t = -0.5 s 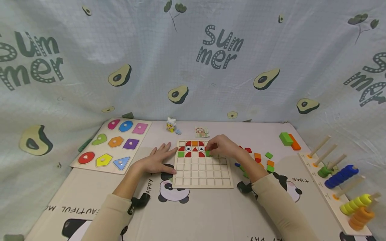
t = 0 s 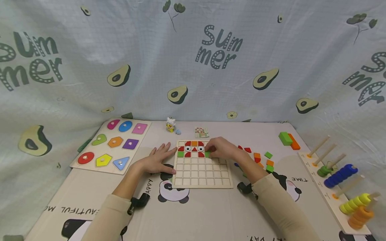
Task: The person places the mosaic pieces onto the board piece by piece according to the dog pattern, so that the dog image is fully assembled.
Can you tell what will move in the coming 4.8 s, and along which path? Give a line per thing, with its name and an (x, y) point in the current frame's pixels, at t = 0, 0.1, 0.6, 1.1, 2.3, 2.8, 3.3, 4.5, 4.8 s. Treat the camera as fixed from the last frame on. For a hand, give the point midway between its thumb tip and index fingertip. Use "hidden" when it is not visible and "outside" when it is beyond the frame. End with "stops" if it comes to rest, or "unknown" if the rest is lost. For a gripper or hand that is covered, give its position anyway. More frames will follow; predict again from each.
red quarter-circle tile: (248, 150) (248, 150) (248, 150) (248, 150) (205, 144) (180, 161) stops
right hand: (204, 154) (204, 155) (212, 148) (245, 147) (202, 147) (177, 160) (176, 164) (234, 144) (236, 147)

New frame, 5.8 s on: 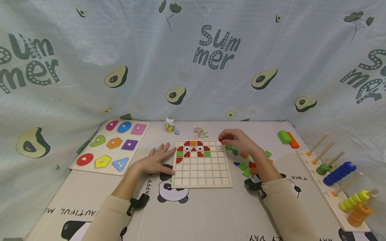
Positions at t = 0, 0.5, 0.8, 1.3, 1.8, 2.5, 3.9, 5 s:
red quarter-circle tile: (221, 141) (188, 155) (187, 159) stops
orange square tile: (244, 155) (244, 155) (244, 155) (244, 155) (244, 155) (244, 155) (194, 159) (194, 160)
right hand: (217, 141) (185, 155) (181, 159) (181, 160) (188, 155) (237, 149) (190, 160) (197, 153)

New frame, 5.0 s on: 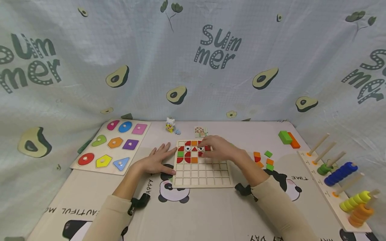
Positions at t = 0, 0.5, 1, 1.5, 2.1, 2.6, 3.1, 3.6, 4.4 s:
red quarter-circle tile: (253, 165) (253, 165) (252, 164) (246, 157) (220, 151) (203, 158) stops
right hand: (197, 153) (241, 150) (249, 164) (241, 157) (215, 150) (199, 159) (196, 161) (209, 150) (255, 157)

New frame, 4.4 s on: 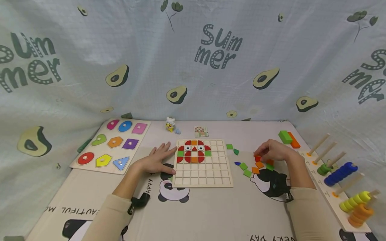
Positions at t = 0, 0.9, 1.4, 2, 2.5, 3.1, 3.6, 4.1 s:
red quarter-circle tile: (258, 159) (243, 148) (213, 157) (208, 160) stops
right hand: (255, 157) (239, 148) (209, 155) (203, 160) (205, 163) (229, 144) (230, 146) (224, 146)

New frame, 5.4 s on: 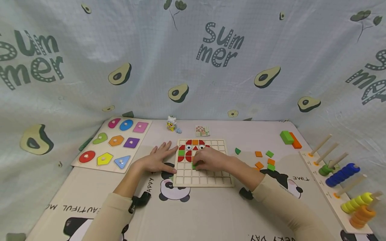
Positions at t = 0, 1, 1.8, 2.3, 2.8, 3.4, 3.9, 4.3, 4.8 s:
orange square tile: hidden hidden (258, 153) (235, 147) (207, 162) (202, 166) stops
right hand: (192, 169) (213, 152) (252, 153) (231, 149) (204, 163) (199, 169) (210, 159) (246, 147) (267, 161)

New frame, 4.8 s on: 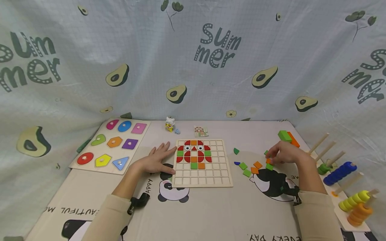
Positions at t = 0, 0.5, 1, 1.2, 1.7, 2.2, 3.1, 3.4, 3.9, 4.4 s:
orange square tile: (269, 161) (269, 160) (251, 152) (234, 153) (211, 163) (209, 166) stops
dark green quarter-circle tile: (236, 151) (236, 151) (236, 151) (236, 151) (236, 151) (236, 151) (236, 151) (236, 151) (237, 151) (228, 149)
right hand: (265, 160) (267, 161) (248, 151) (231, 152) (207, 162) (204, 166) (239, 145) (244, 149) (234, 153) (226, 150)

